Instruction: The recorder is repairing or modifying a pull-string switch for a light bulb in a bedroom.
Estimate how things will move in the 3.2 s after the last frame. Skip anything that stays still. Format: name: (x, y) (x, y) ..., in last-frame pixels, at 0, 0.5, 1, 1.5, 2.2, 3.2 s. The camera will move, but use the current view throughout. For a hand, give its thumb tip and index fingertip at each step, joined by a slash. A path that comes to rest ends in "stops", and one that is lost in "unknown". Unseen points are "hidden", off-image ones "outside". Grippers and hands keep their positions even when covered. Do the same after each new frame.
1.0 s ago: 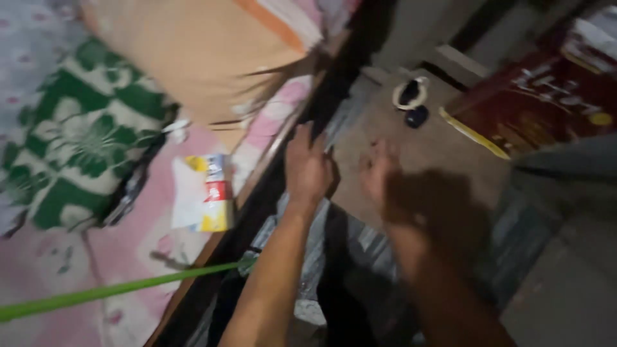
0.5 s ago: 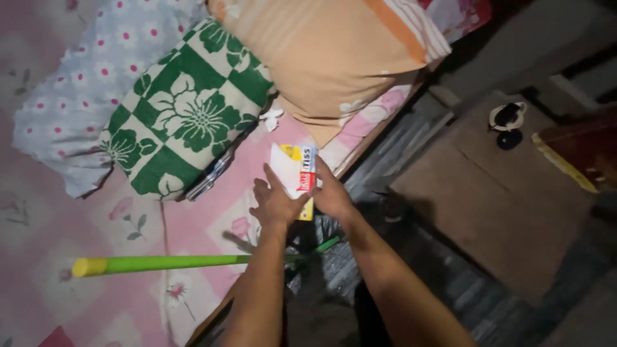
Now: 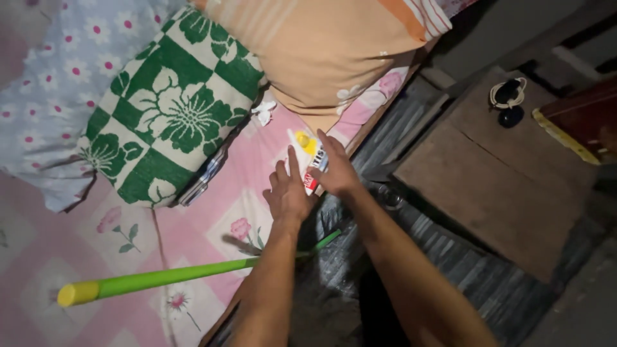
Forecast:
yellow and white tissue pack: (308, 161) (436, 153) (566, 173) (561, 166) stops
crumpled white tissue: (263, 110) (263, 110) (263, 110) (263, 110) (263, 110) (454, 153)
left hand: (315, 198)/(284, 148) (400, 179)/(430, 131) (544, 172)/(577, 156) (403, 153)/(408, 132) (295, 137)/(284, 111) (465, 182)/(477, 164)
right hand: (313, 171)/(324, 131) (435, 157)/(455, 147) (566, 196)/(584, 200) (465, 161)/(482, 149) (315, 160)/(320, 139) (468, 182)/(492, 150)

